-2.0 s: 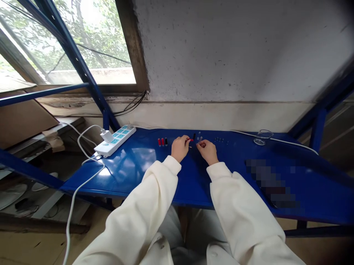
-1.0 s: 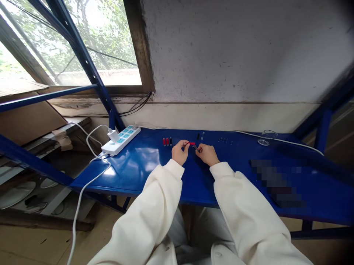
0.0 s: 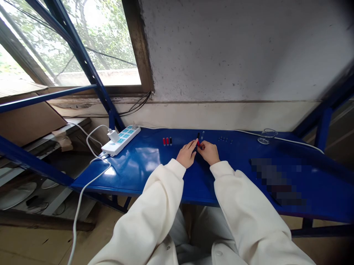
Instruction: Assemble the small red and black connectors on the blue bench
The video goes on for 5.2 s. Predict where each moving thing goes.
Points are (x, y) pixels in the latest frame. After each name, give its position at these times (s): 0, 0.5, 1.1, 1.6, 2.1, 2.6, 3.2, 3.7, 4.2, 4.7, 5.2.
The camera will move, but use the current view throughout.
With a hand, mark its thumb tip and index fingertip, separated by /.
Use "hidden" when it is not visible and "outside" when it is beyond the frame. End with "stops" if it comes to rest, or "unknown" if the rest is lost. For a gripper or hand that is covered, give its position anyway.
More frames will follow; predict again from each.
red connector sleeve: (199, 144) (198, 144) (198, 145) (176, 139) stops
left hand: (195, 152)/(198, 140) (194, 145)/(198, 140) (195, 142)/(195, 143) (175, 137)/(175, 137) (173, 138)/(173, 139) (173, 138)/(174, 138) (172, 138)/(174, 139) (171, 138)/(174, 139) (173, 139)/(175, 139) (181, 132)/(182, 129) (191, 146)/(194, 143)
right hand: (199, 147)/(201, 149) (198, 147)/(199, 148) (197, 146)/(197, 147) (196, 146)/(195, 145) (196, 146)/(195, 145) (197, 146)/(195, 145) (196, 146)/(194, 146) (196, 146)/(194, 145) (196, 145)/(194, 146) (196, 145)/(195, 145) (206, 141)/(207, 139)

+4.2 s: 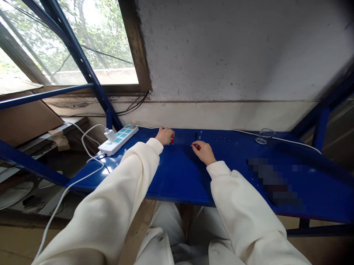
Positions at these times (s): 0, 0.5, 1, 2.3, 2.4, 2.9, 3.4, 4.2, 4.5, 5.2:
black connector sleeve: (196, 135) (196, 135) (196, 135) hidden hidden (187, 142) (189, 142) (189, 143) (191, 143) (192, 145)
clear plastic connector insert: (200, 134) (200, 134) (200, 134) hidden hidden (192, 139) (192, 141) hidden hidden hidden
left hand: (171, 138)/(173, 138) (178, 131)/(179, 128) (188, 146)/(191, 143) (192, 145)/(197, 136) (193, 144)/(197, 137) (186, 143)/(187, 141) (185, 142)/(185, 141) (191, 145)/(190, 144) stops
right hand: (193, 145)/(192, 145) (194, 145)/(192, 145) (204, 141)/(205, 139) (196, 143)/(196, 145) (197, 143)/(197, 146) (192, 144)/(192, 145) (193, 144)/(192, 144) (194, 146)/(191, 143) stops

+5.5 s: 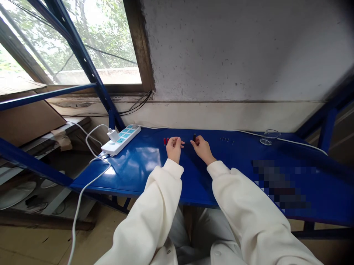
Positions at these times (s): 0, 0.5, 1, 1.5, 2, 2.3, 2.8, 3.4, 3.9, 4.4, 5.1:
black connector sleeve: (194, 138) (181, 140) (180, 141) (180, 141) (180, 141) (180, 141) (180, 141) (180, 142) (184, 141) (192, 144) (194, 144)
left hand: (180, 138)/(180, 139) (170, 139)/(170, 140) (172, 139)/(173, 141) (188, 145)/(187, 152) (188, 145)/(187, 152) (187, 145)/(186, 151) (173, 140)/(175, 145) (172, 140)/(175, 145) (178, 137)/(175, 137) (190, 143)/(189, 142) (191, 144)/(190, 142)
right hand: (192, 141)/(193, 142) (181, 145)/(182, 144) (180, 146)/(183, 144) (197, 147)/(195, 149) (196, 147)/(195, 150) (195, 147)/(194, 151) (190, 148)/(189, 147) (179, 146)/(182, 144) (184, 145)/(186, 145) (196, 144)/(195, 144) (200, 141)/(201, 149)

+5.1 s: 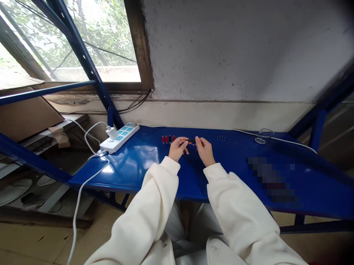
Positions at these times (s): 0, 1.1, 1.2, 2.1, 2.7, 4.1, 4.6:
left hand: (189, 141)/(188, 140) (190, 142)/(189, 144) (189, 142)/(189, 145) (189, 139)/(191, 141) (186, 139)/(187, 148) (187, 140)/(188, 144) (190, 143)/(188, 142)

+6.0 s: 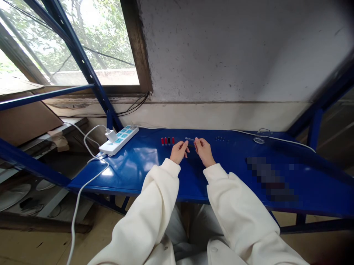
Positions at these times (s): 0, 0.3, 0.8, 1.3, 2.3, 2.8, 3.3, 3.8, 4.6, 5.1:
red connector sleeve: (173, 141) (173, 141) (173, 141) (173, 141) (173, 141) (173, 141) (173, 141) (173, 141) (174, 140) (183, 138)
black connector sleeve: hidden (185, 147) (186, 144) (187, 145) (198, 134) stops
clear plastic connector insert: (190, 139) (186, 141) (188, 141) (190, 143) (199, 135) stops
left hand: (188, 141)/(186, 148) (185, 140)/(184, 146) (185, 141)/(187, 144) (186, 142)/(187, 143) (190, 149)/(192, 151) (190, 149)/(193, 151) (189, 149)/(191, 151) (176, 142)/(178, 143) (162, 140)/(164, 142) (186, 142)/(185, 137)
right hand: (197, 139)/(195, 145) (187, 145)/(189, 149) (186, 147)/(188, 150) (186, 148)/(189, 150) (198, 137)/(198, 136) (201, 138)/(200, 137) (201, 139)/(200, 137) (196, 142)/(197, 139) (173, 144)/(175, 144) (188, 143)/(187, 142)

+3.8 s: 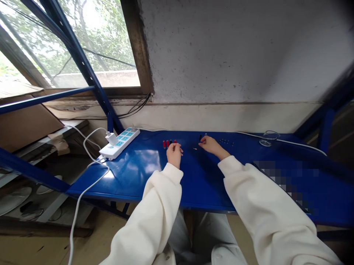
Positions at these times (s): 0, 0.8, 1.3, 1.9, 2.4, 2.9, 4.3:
red connector sleeve: (175, 142) (176, 144) (186, 143) (192, 147) (194, 147) (188, 145) (186, 147)
clear plastic connector insert: hidden hidden hidden hidden hidden (199, 140) (210, 143)
left hand: (179, 145)/(181, 146) (164, 144)/(166, 145) (189, 145)/(187, 140) (191, 146)/(190, 144) (191, 145)/(192, 145) (184, 142)/(185, 145) (192, 148)/(190, 149)
right hand: (199, 144)/(200, 142) (175, 147)/(177, 147) (191, 146)/(190, 145) (199, 143)/(197, 150) (198, 143)/(199, 152) (206, 138)/(201, 146) (209, 145)/(209, 145)

